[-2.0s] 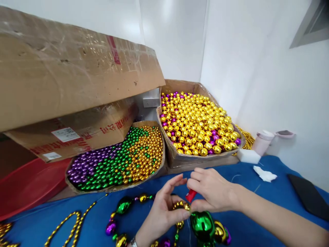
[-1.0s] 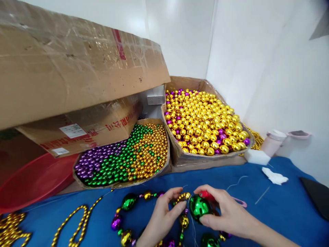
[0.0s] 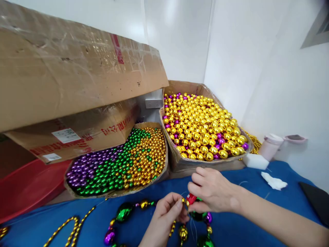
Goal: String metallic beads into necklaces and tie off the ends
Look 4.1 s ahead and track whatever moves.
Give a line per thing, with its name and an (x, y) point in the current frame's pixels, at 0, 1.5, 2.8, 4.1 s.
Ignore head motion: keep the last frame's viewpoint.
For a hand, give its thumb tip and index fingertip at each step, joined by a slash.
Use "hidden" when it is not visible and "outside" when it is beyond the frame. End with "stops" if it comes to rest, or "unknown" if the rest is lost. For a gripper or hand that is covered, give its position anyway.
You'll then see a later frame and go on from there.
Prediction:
necklace of large green, purple and gold beads: (181, 213) (182, 216) (197, 207) (199, 210)
red lighter: (192, 199) (198, 202) (224, 230) (216, 227)
left hand: (184, 198)/(186, 207) (182, 201)/(184, 204) (208, 219)/(203, 202) (209, 225)/(197, 196)
right hand: (189, 212)/(197, 192) (192, 215)/(194, 198) (215, 229)/(214, 232) (212, 222)/(212, 234)

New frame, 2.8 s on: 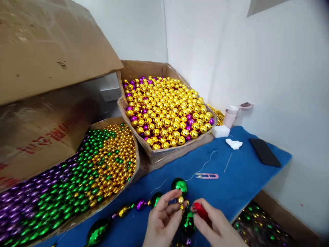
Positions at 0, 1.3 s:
left hand: (183, 211)/(179, 193) (186, 214)/(174, 187)
right hand: (193, 214)/(192, 215) (190, 206)/(192, 215)

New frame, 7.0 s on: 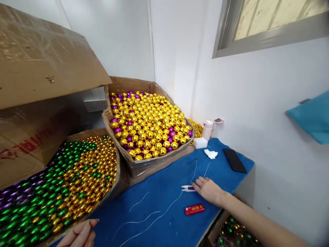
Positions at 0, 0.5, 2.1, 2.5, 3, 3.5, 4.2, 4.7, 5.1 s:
pink thread snips: (189, 188) (203, 191) (205, 198) stops
long white thread: hidden hidden (145, 226) (148, 224) (158, 210) (161, 209) (149, 225) (151, 223) (148, 226)
right hand: (196, 191)/(193, 185) (211, 187)/(201, 186) unknown

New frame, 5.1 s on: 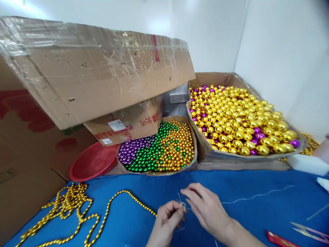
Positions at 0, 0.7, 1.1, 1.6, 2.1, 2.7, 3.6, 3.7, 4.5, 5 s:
long white thread: (226, 202) (226, 202) (226, 203) (229, 204) (223, 205) (196, 217) (236, 200) stops
long gold bead strand: (82, 209) (82, 209) (82, 209) (82, 209) (75, 212) outside (91, 212) (93, 211) (83, 219) (89, 213)
left hand: (185, 207)/(186, 215) (184, 207)/(190, 202) (186, 203)/(188, 208) (184, 204)/(185, 213) (174, 204)/(176, 202) (151, 215)/(153, 215) outside outside outside outside
right hand: (191, 203)/(183, 196) (190, 203)/(185, 204) (188, 197)/(186, 202) (197, 182)/(196, 185) (181, 194)/(175, 190) (202, 180)/(204, 179) (225, 242)/outside (225, 243)/outside outside (224, 243)/outside

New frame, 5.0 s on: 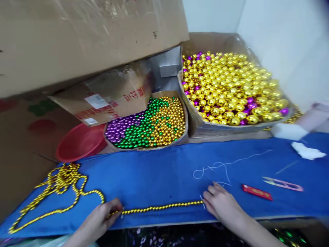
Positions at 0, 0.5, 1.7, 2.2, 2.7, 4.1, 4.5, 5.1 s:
pink thread snips: (283, 184) (283, 184) (283, 184) (283, 184) (279, 177) (193, 165) (254, 198) outside
long white thread: (220, 165) (203, 173) (172, 154) (178, 155) (185, 157) (227, 159) (247, 175) (274, 196)
long gold bead strand: (72, 189) (62, 187) hidden hidden (93, 175) (114, 171) (114, 171) hidden
short gold bead strand: (163, 207) (169, 169) (216, 142) (237, 143) (237, 143) (237, 143) (232, 146) (236, 142)
left hand: (123, 210)/(123, 215) (131, 178)/(135, 180) unknown
right hand: (208, 197)/(208, 203) (209, 158)/(211, 162) (231, 144)/(231, 140) (257, 187)/(249, 177) (283, 181)/(268, 175) (192, 172)/(191, 169) (267, 237)/(274, 238) outside

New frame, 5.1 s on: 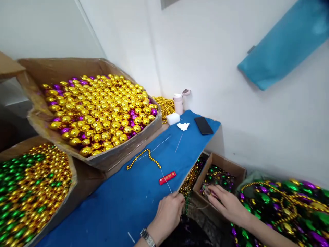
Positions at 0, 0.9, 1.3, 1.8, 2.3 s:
pink thread snips: (207, 190) (207, 189) (200, 191) (202, 188) (257, 164)
left hand: (182, 202)/(185, 208) (180, 197)/(182, 203) stops
right hand: (210, 198)/(206, 193) (195, 201)/(197, 198) (190, 204)/(192, 200) (189, 204)/(191, 200) (245, 170)/(245, 171)

